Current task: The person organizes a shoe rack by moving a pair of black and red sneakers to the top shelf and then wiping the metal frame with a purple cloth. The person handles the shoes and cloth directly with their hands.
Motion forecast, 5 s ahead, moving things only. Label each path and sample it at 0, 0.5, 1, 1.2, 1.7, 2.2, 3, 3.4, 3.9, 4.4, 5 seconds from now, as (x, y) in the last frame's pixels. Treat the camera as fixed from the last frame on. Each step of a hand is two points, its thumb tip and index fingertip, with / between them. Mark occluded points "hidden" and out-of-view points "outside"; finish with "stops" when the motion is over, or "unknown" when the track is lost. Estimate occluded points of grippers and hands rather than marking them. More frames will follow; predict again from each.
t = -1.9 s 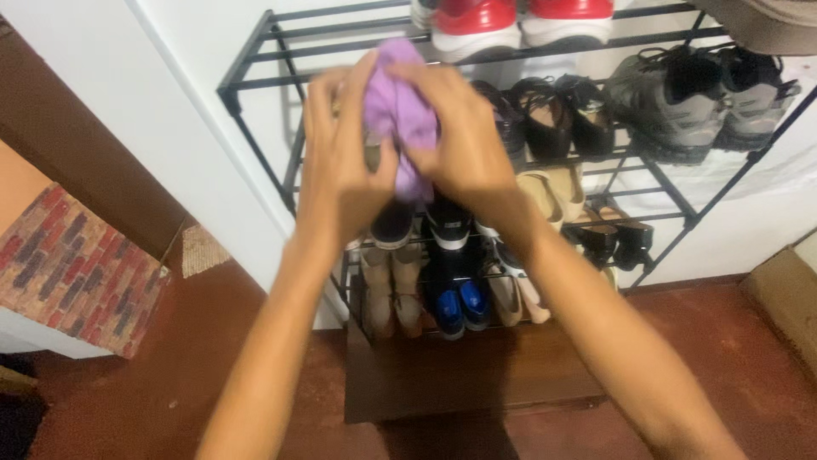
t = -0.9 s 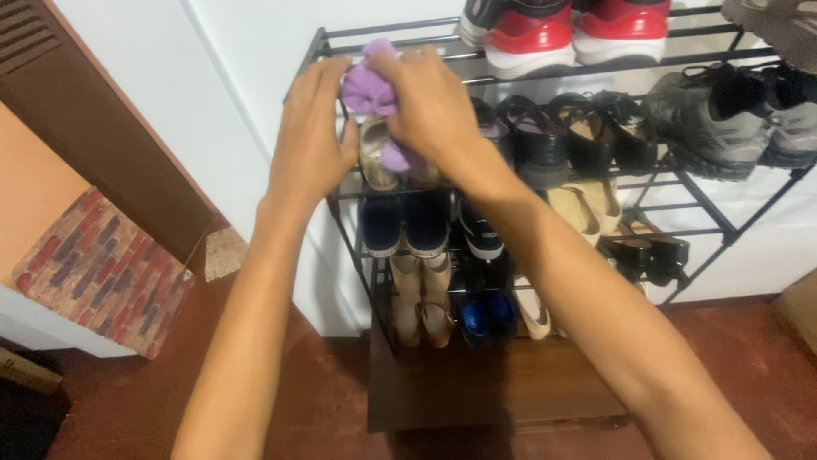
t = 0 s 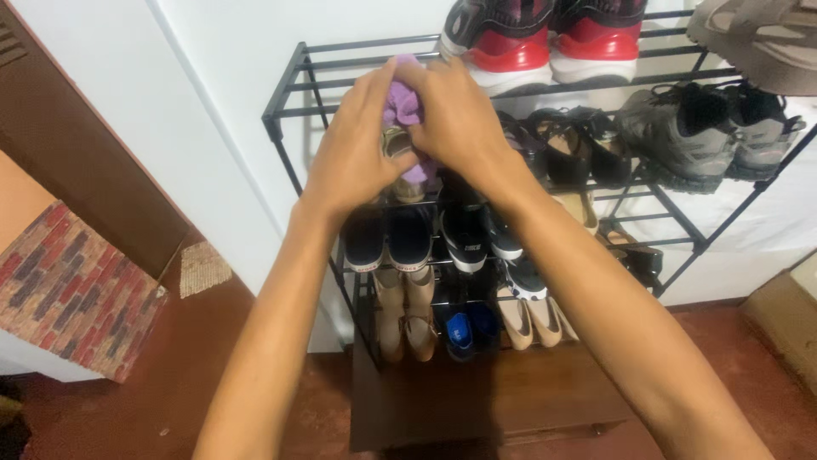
purple cloth: (405, 109) (376, 106) (390, 95) stops
black and red sneaker: (596, 36) (596, 36) (596, 36) (596, 36) (596, 36) (605, 19) (619, 20) (742, 46) (805, 157) (714, 219) (628, 292)
left hand: (416, 158)/(393, 55) (340, 111)/(354, 40) (355, 104)/(373, 55) (390, 87)/(401, 25) (533, 60)/outside (550, 60)/outside (575, 62)/outside (627, 75)/(650, 11) (644, 168)/(667, 108) (578, 221)/(608, 164) (559, 320)/(564, 272)
right hand: (413, 114)/(397, 73) (362, 71)/(386, 27) (385, 81)/(406, 15) (463, 33)/outside (591, 41)/outside (557, 61)/outside (588, 41)/outside (680, 63)/outside (742, 204)/outside (737, 256)/outside (714, 309)/(723, 245)

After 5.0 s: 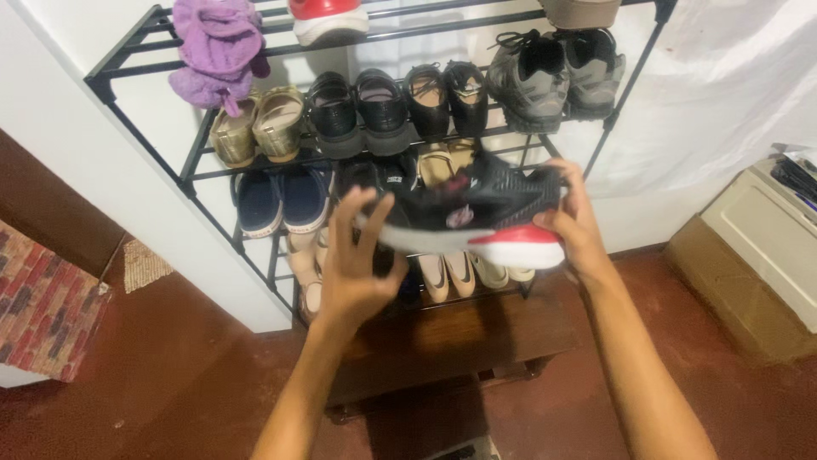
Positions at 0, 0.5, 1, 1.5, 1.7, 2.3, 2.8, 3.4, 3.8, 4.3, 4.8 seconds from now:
black and red sneaker: (466, 215) (470, 239) (531, 226) (554, 193) (558, 175) (556, 150) (553, 150) (553, 154) stops
left hand: (404, 248)/(389, 197) (404, 272)/(391, 226) (471, 240)/(478, 197) (522, 217)/(530, 174) (527, 210)/(532, 168) (518, 207)/(522, 165) (501, 211)/(503, 171) (491, 209)/(489, 181) (468, 208)/(460, 180) (400, 216)/(395, 189) (340, 223)/(336, 194)
right hand: (540, 221)/(545, 163) (525, 253)/(536, 197) (558, 262)/(600, 231) (554, 227)/(591, 209) (552, 199)/(588, 174) (546, 165)/(569, 142) (543, 160)/(569, 135) (543, 168)/(574, 130) (506, 183)/(531, 149) (443, 193)/(461, 153) (389, 207)/(404, 161)

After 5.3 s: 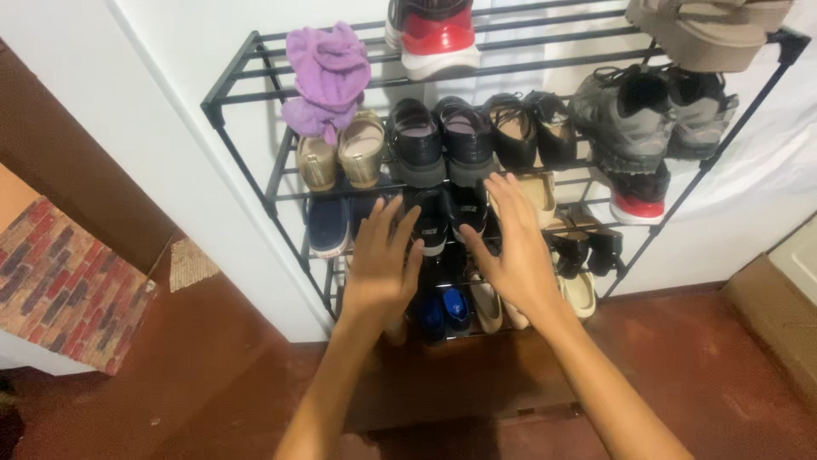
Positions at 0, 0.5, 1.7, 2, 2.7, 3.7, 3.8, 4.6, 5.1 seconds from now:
black and red sneaker: (434, 34) (434, 34) (434, 34) (434, 34) (446, 4) (508, 177) (509, 195) (486, 248) (476, 264)
left hand: (420, 241)/(413, 206) (430, 234)/(421, 195) (419, 97)/(408, 52) (412, 104)/(403, 61) (405, 120)/(395, 80) (395, 199)/(377, 148) (395, 212)/(381, 163) (396, 243)/(384, 215) (431, 263)/(402, 230)
right hand: (469, 233)/(492, 182) (474, 231)/(494, 180) (467, 89)/(507, 28) (417, 65)/(484, 4) (426, 44)/(469, 14) (589, 218)/(578, 190) (587, 229)/(574, 202) (531, 298)/(542, 257) (473, 319)/(525, 265)

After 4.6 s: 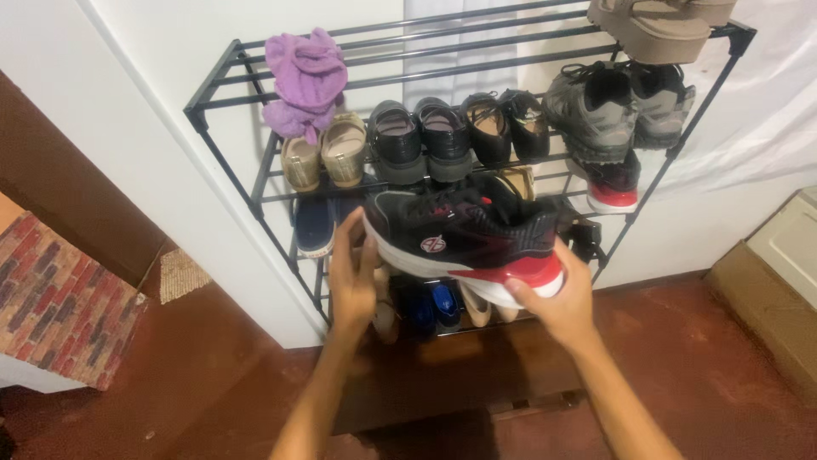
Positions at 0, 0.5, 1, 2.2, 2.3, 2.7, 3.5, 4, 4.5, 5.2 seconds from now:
black and red sneaker: (462, 238) (454, 255) (418, 269) (445, 293) (456, 290) (494, 286) (487, 288) (495, 299) (538, 271) (587, 250)
left hand: (374, 237)/(363, 211) (410, 256)/(383, 226) (365, 240)/(399, 237) (402, 252)/(450, 225) (414, 254)/(450, 223) (467, 276)/(466, 234) (520, 309)/(476, 249) (507, 304)/(460, 245) (529, 273)/(509, 226) (582, 256)/(559, 210)
right hand: (507, 283)/(516, 244) (452, 307)/(498, 251) (409, 350)/(441, 292) (461, 291)/(466, 230) (477, 278)/(478, 222) (496, 258)/(478, 222) (506, 260)/(463, 244) (500, 252)/(470, 241) (580, 249)/(552, 232) (570, 299)/(619, 266)

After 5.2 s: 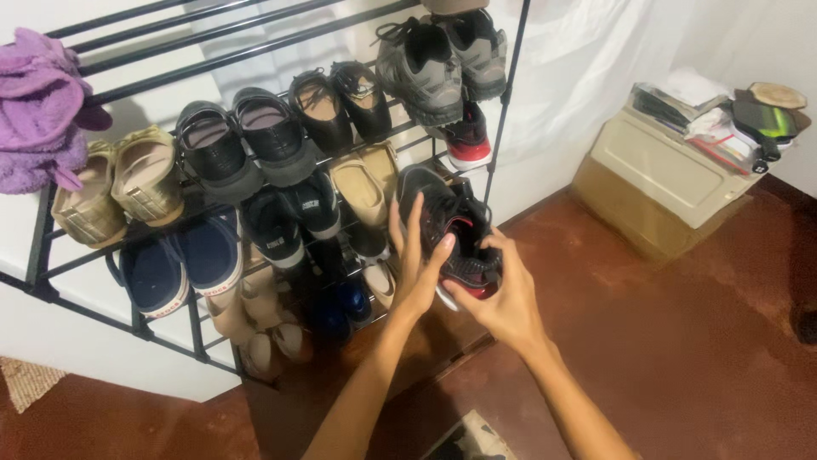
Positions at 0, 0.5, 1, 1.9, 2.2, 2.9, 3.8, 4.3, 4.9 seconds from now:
purple cloth: (41, 112) (41, 112) (41, 112) (41, 112) (41, 112) (41, 112) (41, 112) (48, 78) (151, 77)
black and red sneaker: (449, 233) (457, 189) (458, 151) (437, 144) (437, 145) (395, 149) stops
left hand: (448, 237)/(418, 195) (448, 213)/(423, 182) (443, 192)/(417, 171) (426, 199)/(408, 180) (422, 202)/(406, 187) (332, 243)/(322, 226) outside/(9, 108) (99, 138)/(84, 92) (118, 118)/(99, 54)
right hand: (448, 284)/(482, 238) (451, 242)/(482, 207) (443, 201)/(465, 169) (418, 181)/(446, 138) (421, 179)/(448, 135) (390, 242)/(395, 176) (249, 184)/(204, 79) (252, 138)/(219, 62) (126, 80)/(134, 27)

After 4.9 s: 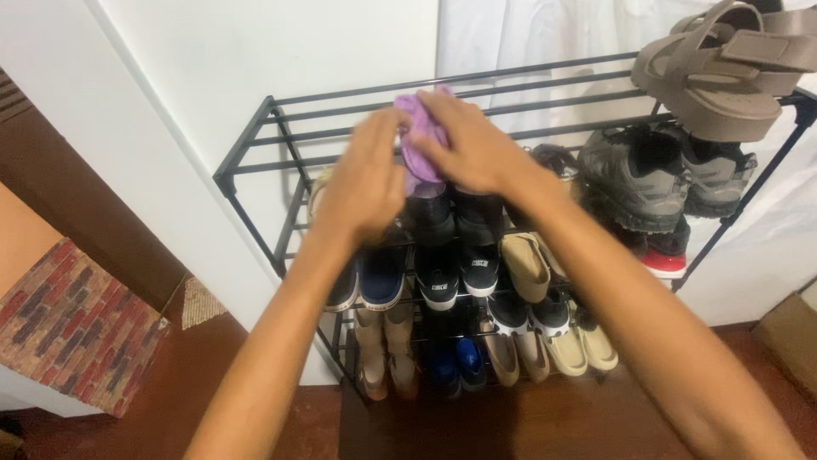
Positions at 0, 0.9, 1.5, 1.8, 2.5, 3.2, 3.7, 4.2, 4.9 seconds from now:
purple cloth: (421, 138) (417, 144) (468, 125) (483, 46) (519, 81) (417, 147) (440, 140) (366, 145) (283, 165)
left hand: (394, 165)/(402, 120) (378, 147)/(375, 117) (430, 153)/(420, 139) (470, 89)/(443, 52) (488, 100)/(480, 66) (376, 164)/(388, 121) (348, 172)/(348, 150) (349, 192)/(330, 112) (254, 184)/(257, 133)
right hand: (409, 139)/(421, 100) (444, 151)/(440, 122) (501, 53)/(490, 55) outside (510, 121)/(500, 52) (429, 168)/(404, 122) (454, 169)/(421, 115) (370, 180)/(353, 120) (305, 179)/(263, 127)

